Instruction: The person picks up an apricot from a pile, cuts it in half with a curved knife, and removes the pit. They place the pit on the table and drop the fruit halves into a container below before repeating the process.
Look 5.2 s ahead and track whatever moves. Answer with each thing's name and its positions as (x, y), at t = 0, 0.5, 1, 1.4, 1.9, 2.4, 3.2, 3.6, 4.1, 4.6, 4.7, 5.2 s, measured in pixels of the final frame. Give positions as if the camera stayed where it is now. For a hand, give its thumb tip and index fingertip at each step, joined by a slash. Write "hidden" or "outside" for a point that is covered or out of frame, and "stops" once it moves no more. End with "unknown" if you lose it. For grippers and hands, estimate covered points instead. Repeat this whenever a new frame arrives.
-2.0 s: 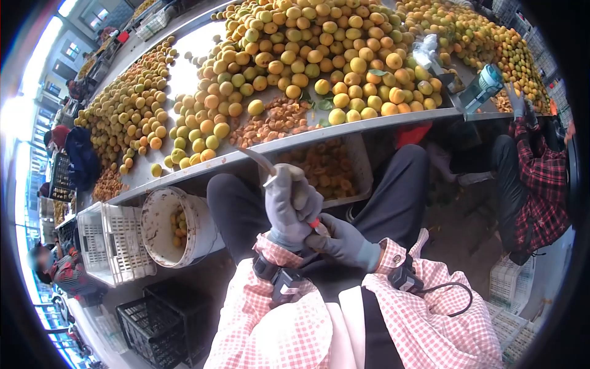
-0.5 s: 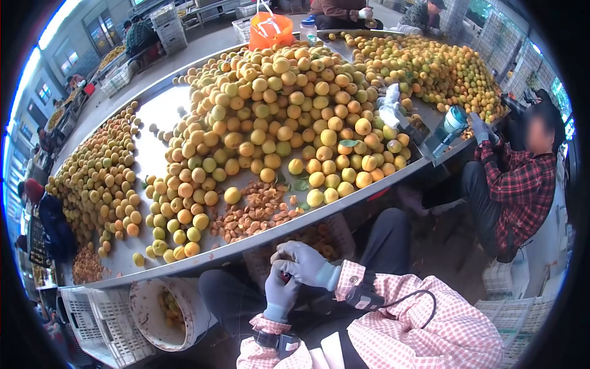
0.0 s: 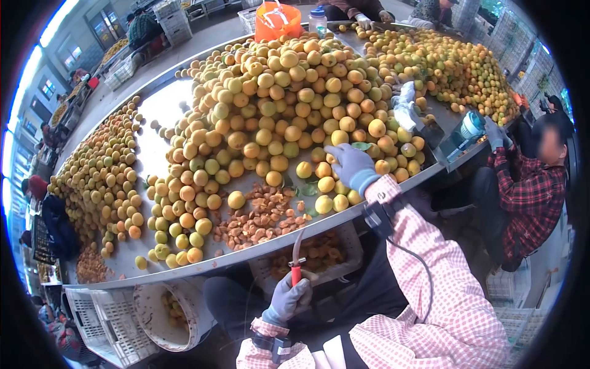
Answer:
curved knife with red handle: (296, 265) (287, 264) (262, 271) outside (205, 312) (230, 288) (236, 289) (222, 287) stops
orange-yellow apricot: hidden hidden (315, 210) (190, 331) hidden hidden hidden hidden hidden hidden hidden hidden
yellow-green apricot: (236, 199) (236, 199) (236, 199) (236, 199) (236, 199) (233, 200) (279, 214) (204, 226) (204, 226) (200, 223) (199, 222) (196, 219)
green apricot: hidden hidden hidden hidden hidden hidden hidden hidden (213, 169) (177, 243) (179, 245) (182, 245)
left hand: (304, 279)/(312, 276) (300, 274)/(307, 270) (275, 283)/(283, 277) outside/(198, 368) (219, 325)/(230, 316) (245, 299)/(255, 292) (250, 300)/(260, 287) (233, 295)/(243, 285) (233, 293)/(246, 283) (236, 297)/(245, 286) stops
right hand: (331, 167)/(328, 153) (323, 174)/(325, 159) (316, 226)/(310, 204) (203, 334)/(191, 317) (257, 219)/(253, 210) (234, 209)/(227, 199) (261, 213)/(260, 209) (222, 177)/(207, 170) (224, 180)/(219, 181) (187, 246)/(172, 237) (187, 246)/(172, 238) (193, 237)/(178, 215)

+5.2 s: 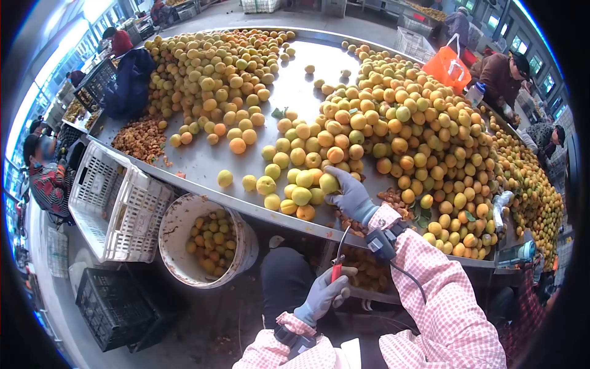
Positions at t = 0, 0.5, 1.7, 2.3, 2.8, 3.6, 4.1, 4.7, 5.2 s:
curved knife with red handle: (337, 264) (339, 265) (347, 262) (388, 322) (399, 327) (389, 328) (403, 302) (402, 338) (394, 338)
yellow-green apricot: (329, 183) (324, 189) (338, 195) stops
ripe orange apricot: hidden hidden (390, 246) (405, 323) (417, 327) (407, 331) (426, 316) (437, 332) (430, 335)
left hand: (346, 277)/(353, 270) (347, 277)/(355, 273) (356, 279)/(351, 258) (390, 339)/(389, 319) (398, 342)/(396, 329) (385, 338)/(387, 328) (410, 322)/(410, 309) (403, 350)/(398, 337) (393, 349)/(391, 338)
right hand: (327, 198)/(326, 168) (323, 203)/(325, 171) (400, 243)/(385, 234) (397, 327)/(396, 313) (412, 337)/(410, 317) (394, 340)/(406, 322) (422, 325)/(422, 305) (425, 346)/(435, 325) (418, 349)/(432, 329)

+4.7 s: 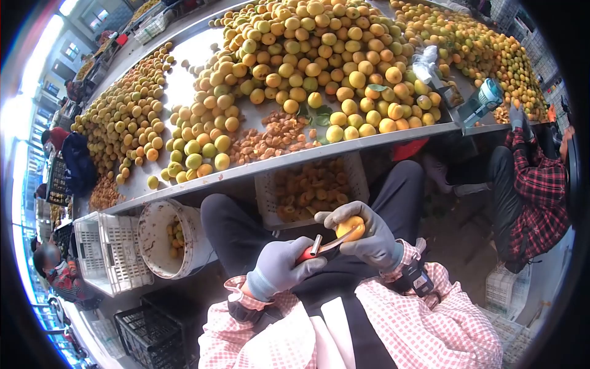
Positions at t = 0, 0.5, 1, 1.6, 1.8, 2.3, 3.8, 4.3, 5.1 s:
curved knife with red handle: (316, 248) (320, 252) (321, 251) (320, 242) (315, 242) (319, 235) (308, 241) (321, 256) (318, 260)
ripe orange apricot: (350, 229) (341, 234) (340, 236) (334, 225) (336, 224) (329, 217) (351, 229) (350, 244) (342, 246)
left hand: (323, 263)/(314, 249) (325, 266)/(317, 253) (322, 260)/(321, 250) (331, 255)/(327, 250) (327, 253)/(322, 248) (332, 247)/(332, 243) (318, 251)/(315, 249) (328, 266)/(319, 252) (320, 268)/(318, 259)
right hand: (342, 251)/(338, 219) (337, 259)/(335, 226) (333, 257)/(332, 230) (331, 240)/(324, 209) (333, 237)/(327, 207) (326, 232)/(323, 205) (343, 245)/(342, 207) (338, 263)/(336, 235) (333, 267)/(326, 240)

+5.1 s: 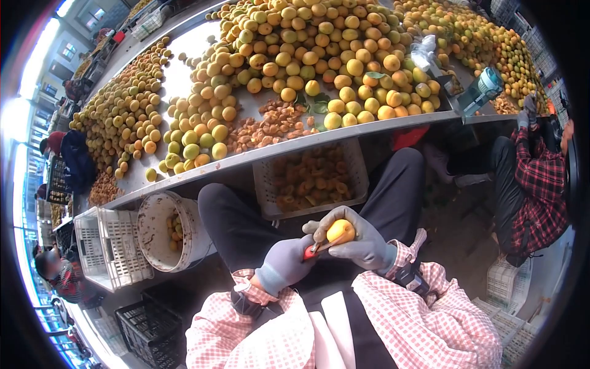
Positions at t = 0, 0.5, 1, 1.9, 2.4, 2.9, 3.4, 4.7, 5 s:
curved knife with red handle: (316, 249) (307, 235) (292, 211) (331, 229) (293, 186) (270, 184) (293, 174) (268, 188) (262, 196)
ripe orange apricot: (340, 232) (325, 220) (338, 213) (328, 208) (323, 204) (341, 194) (342, 201) (319, 247) (324, 234)
left hand: (319, 257)/(317, 247) (315, 239)/(308, 235) (317, 227)/(309, 213) (340, 233)/(344, 194) (305, 182)/(325, 180) (279, 178)/(310, 176) (305, 176)/(301, 169) (281, 194)/(303, 196) (262, 183)/(285, 179)
right hand: (331, 255)/(324, 226) (325, 227)/(318, 205) (345, 196)/(328, 204) (318, 218)/(327, 207) (323, 185)/(324, 189) (336, 168)/(335, 183) (343, 195)/(332, 184) (308, 246)/(302, 239) (311, 244)/(311, 229)

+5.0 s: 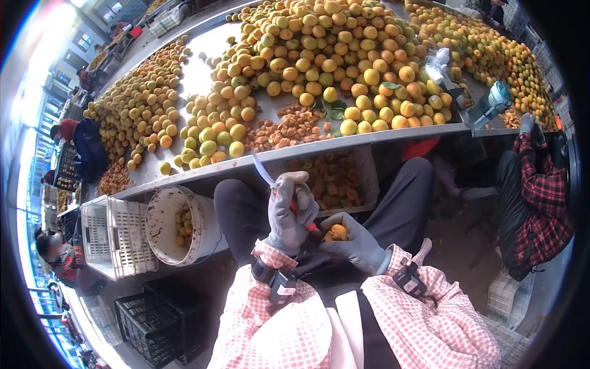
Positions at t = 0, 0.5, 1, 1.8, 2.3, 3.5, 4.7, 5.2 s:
curved knife with red handle: (281, 192) (289, 198) (283, 196) (283, 204) (275, 204) (284, 210) (283, 186) (250, 193)
ripe orange apricot: (336, 234) (334, 248) (333, 241) (331, 243) (329, 247) (330, 249) (326, 223) (325, 195)
left hand: (282, 180)/(304, 178) (284, 188)/(314, 194) (279, 188)/(306, 192) (288, 200)/(311, 204) (269, 193)/(297, 204) (293, 213)/(313, 222) (280, 167)/(296, 175) (242, 177)/(261, 182)
right hand: (323, 243)/(324, 228) (330, 240)/(319, 240) (321, 251)/(320, 234) (317, 255)/(319, 238) (318, 259)/(315, 242) (319, 261)/(316, 242) (317, 231)/(315, 207) (326, 175)/(317, 185)

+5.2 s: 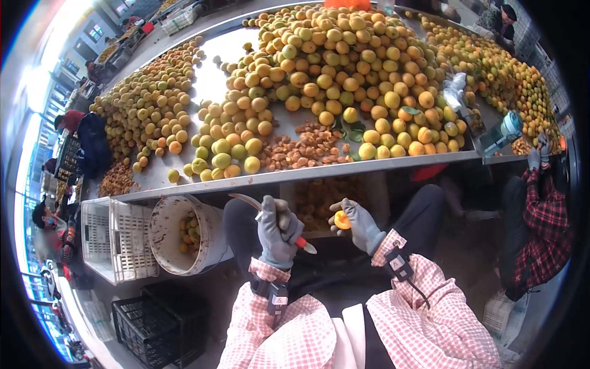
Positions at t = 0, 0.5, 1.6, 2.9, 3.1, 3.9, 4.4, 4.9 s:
curved knife with red handle: (272, 218) (270, 219) (293, 209) (353, 239) (355, 244) (354, 229) (346, 227) (347, 265)
greenish-yellow apricot: (367, 150) (367, 150) (363, 147) (370, 247) (371, 250) (368, 235) (394, 231) (384, 256)
left hand: (264, 200)/(284, 207) (267, 204)/(283, 212) (306, 206)/(311, 213) (353, 248)/(348, 237) (348, 249)/(346, 239) (360, 251)/(352, 236) (353, 240)/(351, 233) (355, 274)/(350, 260)
right hand: (344, 200)/(334, 208) (342, 199)/(339, 195) (362, 153)/(365, 140) (364, 257)/(361, 234) (361, 261)/(360, 240) (362, 243)/(362, 221) (387, 244)/(389, 217) (372, 275)/(375, 249)

